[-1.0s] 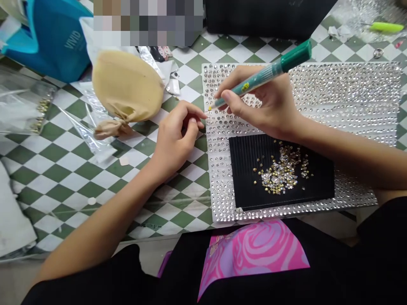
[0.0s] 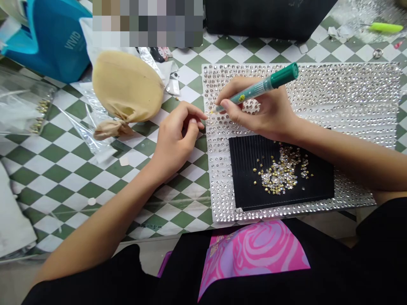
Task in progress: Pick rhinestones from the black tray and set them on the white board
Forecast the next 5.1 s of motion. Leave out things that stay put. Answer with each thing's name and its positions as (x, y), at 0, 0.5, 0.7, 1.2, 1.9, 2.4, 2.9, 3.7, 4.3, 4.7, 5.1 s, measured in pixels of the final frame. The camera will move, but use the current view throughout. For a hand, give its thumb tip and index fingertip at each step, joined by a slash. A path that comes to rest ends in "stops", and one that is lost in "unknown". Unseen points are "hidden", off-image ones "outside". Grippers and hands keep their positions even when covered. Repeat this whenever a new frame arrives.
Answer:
green rhinestone picker pen: (253, 91) (314, 62) (340, 130) (340, 198) (324, 114) (247, 81) (249, 81) (337, 192) (289, 93) (255, 104) (256, 115)
left hand: (198, 120)/(206, 122) (197, 120)/(206, 122) (196, 120)/(206, 116) (196, 121)/(217, 115) (202, 116)/(199, 108) (203, 118)/(201, 110) (201, 118)/(202, 109) (200, 119)/(209, 112) stops
right hand: (214, 105)/(222, 109) (247, 84)/(247, 99) (282, 135)/(274, 137) (292, 184)/(278, 184) (269, 127)/(261, 126) (209, 101)/(217, 107) (210, 99)/(216, 107) (292, 183)/(277, 187) (236, 106)/(237, 117) (220, 114)/(222, 119) (220, 119)/(222, 123)

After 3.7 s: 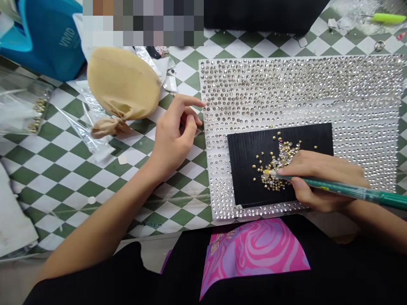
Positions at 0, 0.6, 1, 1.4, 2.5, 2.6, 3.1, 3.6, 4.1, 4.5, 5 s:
green rhinestone picker pen: (337, 187) (287, 85) (253, 98) (254, 110) (344, 190) (351, 183) (253, 79) (225, 71) (229, 53) (226, 60) (229, 55)
left hand: (197, 115)/(207, 108) (200, 115)/(205, 107) (197, 116)/(203, 109) (199, 116)/(204, 109) (199, 116)/(204, 110) (199, 116)/(204, 109) (199, 114)/(196, 105) (199, 114)/(197, 108) (195, 116)/(200, 112) (190, 117)/(204, 120) (191, 116)/(204, 121)
right hand: (291, 179)/(276, 183) (233, 100)/(235, 111) (218, 109)/(220, 115) (217, 115)/(220, 119) (294, 175)/(282, 178) (298, 169)/(285, 173) (211, 100)/(217, 109) (199, 103)/(213, 105) (206, 92)/(216, 99) (207, 93)/(218, 99) (203, 89)/(215, 98)

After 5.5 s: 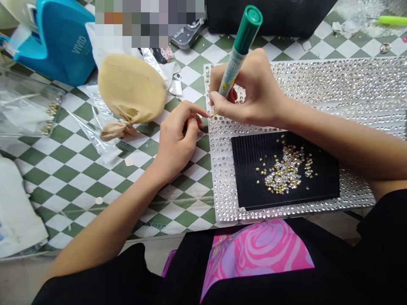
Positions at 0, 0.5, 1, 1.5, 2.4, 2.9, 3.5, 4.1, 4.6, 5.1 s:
green rhinestone picker pen: (233, 68) (234, 68) (233, 68) (235, 67) (232, 59) (224, 76) (223, 86) (231, 86) (267, 32) hidden
left hand: (194, 117)/(208, 119) (196, 117)/(209, 120) (195, 116)/(207, 120) (196, 117)/(208, 118) (196, 117)/(205, 116) (196, 119)/(204, 118) (204, 120)/(204, 119) stops
right hand: (207, 98)/(220, 103) (207, 95)/(216, 102) (203, 97)/(221, 105) (203, 96)/(220, 104) (194, 94)/(222, 102) (188, 105)/(219, 107) (195, 105)/(214, 109) (201, 96)/(215, 107) (210, 52)/(221, 79) unknown

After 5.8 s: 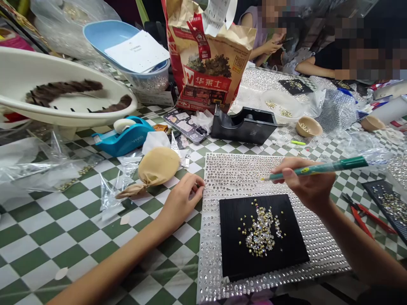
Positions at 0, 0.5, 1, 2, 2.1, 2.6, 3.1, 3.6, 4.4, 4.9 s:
green rhinestone picker pen: (312, 169) (312, 193) (295, 188) (293, 189) (292, 189) (293, 189) (284, 198) (272, 213) (270, 217) (272, 214)
left hand: (202, 187)/(203, 188) (200, 185)/(200, 186) (200, 187)/(201, 187) (204, 188)/(206, 189) (204, 188)/(206, 190) (206, 192)/(207, 193) (223, 215)/(223, 216) (220, 217)/(223, 218) (209, 204)/(215, 207) (193, 186)/(201, 190)
right hand: (278, 171)/(274, 175) (284, 192)/(279, 197) (273, 188)/(268, 191) (268, 189)/(265, 191) (268, 189)/(265, 191) (268, 189)/(265, 192) (258, 200)/(253, 201) (249, 211)/(243, 206) (247, 219)/(241, 218) (248, 215)/(241, 215)

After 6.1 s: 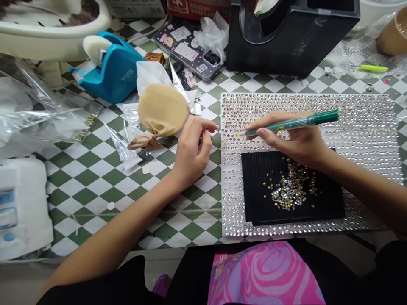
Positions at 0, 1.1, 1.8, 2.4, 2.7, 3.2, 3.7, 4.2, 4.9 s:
green rhinestone picker pen: (287, 125) (354, 195) (345, 149) (270, 125) (268, 129) (357, 160) (366, 172) (372, 171) (261, 119)
right hand: (256, 133)/(247, 134) (312, 190)/(300, 187) (298, 154)/(288, 153) (242, 135)/(237, 138) (241, 138)/(236, 140) (319, 159)/(311, 153) (332, 163)/(325, 162) (340, 161)/(330, 161) (236, 130)/(231, 133)

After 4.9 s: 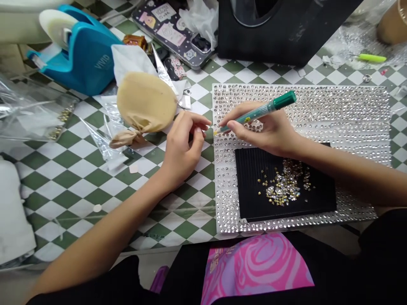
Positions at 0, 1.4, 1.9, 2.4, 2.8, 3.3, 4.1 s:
green rhinestone picker pen: (255, 114) (381, 148) (385, 153) (396, 154) (405, 154) (361, 124) (378, 147)
right hand: (228, 125)/(223, 129) (346, 132)/(335, 129) (343, 141)/(337, 131) unknown

